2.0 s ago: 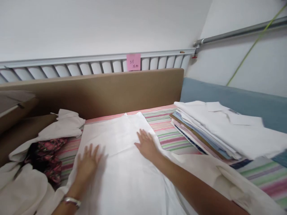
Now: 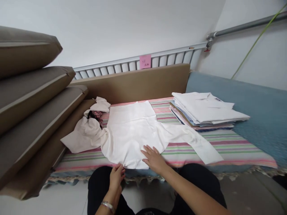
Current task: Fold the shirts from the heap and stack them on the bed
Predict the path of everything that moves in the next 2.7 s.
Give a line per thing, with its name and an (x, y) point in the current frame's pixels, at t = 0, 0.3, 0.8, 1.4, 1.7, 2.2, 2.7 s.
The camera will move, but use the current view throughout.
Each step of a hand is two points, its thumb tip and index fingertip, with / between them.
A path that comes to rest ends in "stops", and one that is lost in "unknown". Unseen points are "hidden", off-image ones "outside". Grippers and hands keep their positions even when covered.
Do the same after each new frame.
left hand: (122, 164)/(121, 164) (126, 170)/(124, 170) (123, 165)/(122, 165) (123, 165)/(124, 163) (125, 166)/(123, 164) (123, 162)/(123, 167) (133, 153)/(133, 149)
right hand: (143, 159)/(141, 151) (143, 165)/(139, 161) (133, 165)/(127, 160) (124, 159)/(121, 160) (127, 157)/(124, 158) (153, 164)/(152, 166) (204, 143)/(206, 140)

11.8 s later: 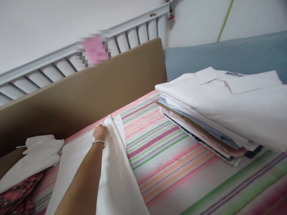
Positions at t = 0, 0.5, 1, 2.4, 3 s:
white long-sleeved shirt: (108, 188) (111, 193) (104, 209) outside outside
left hand: (106, 128)/(105, 129) (105, 125)/(105, 126) (108, 154)/(107, 146) unknown

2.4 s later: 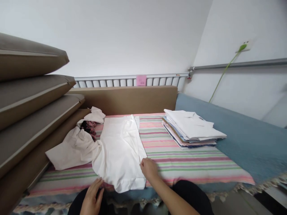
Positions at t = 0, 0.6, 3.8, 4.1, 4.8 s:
white long-sleeved shirt: (121, 150) (120, 151) (118, 136) (116, 145) (130, 151)
left hand: (103, 188)/(104, 180) (89, 170)/(89, 169) unknown
right hand: (143, 163)/(143, 164) (135, 169)/(135, 161) (78, 158)/(73, 156) (101, 128)/(100, 121) (155, 124)/(159, 119)

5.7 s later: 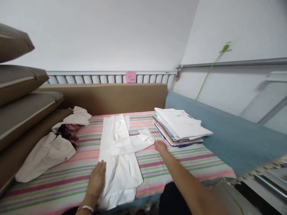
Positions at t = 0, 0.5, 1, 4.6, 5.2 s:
white long-sleeved shirt: (120, 156) (121, 157) (119, 157) (118, 147) (116, 156)
right hand: (155, 141)/(155, 141) (146, 128)/(149, 129) (149, 135)/(153, 131) (109, 120)/(109, 120) (149, 164)/(149, 166)

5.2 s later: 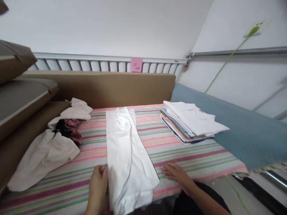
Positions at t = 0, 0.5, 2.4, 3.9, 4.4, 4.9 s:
white long-sleeved shirt: (127, 155) (128, 158) (127, 144) (129, 158) stops
left hand: (107, 167)/(104, 167) (115, 188)/(113, 198) (112, 142)/(114, 141) unknown
right hand: (164, 163)/(163, 165) (148, 175)/(149, 178) (137, 135)/(136, 135) (148, 155)/(143, 151) (142, 142)/(141, 139) (141, 144)/(140, 141)

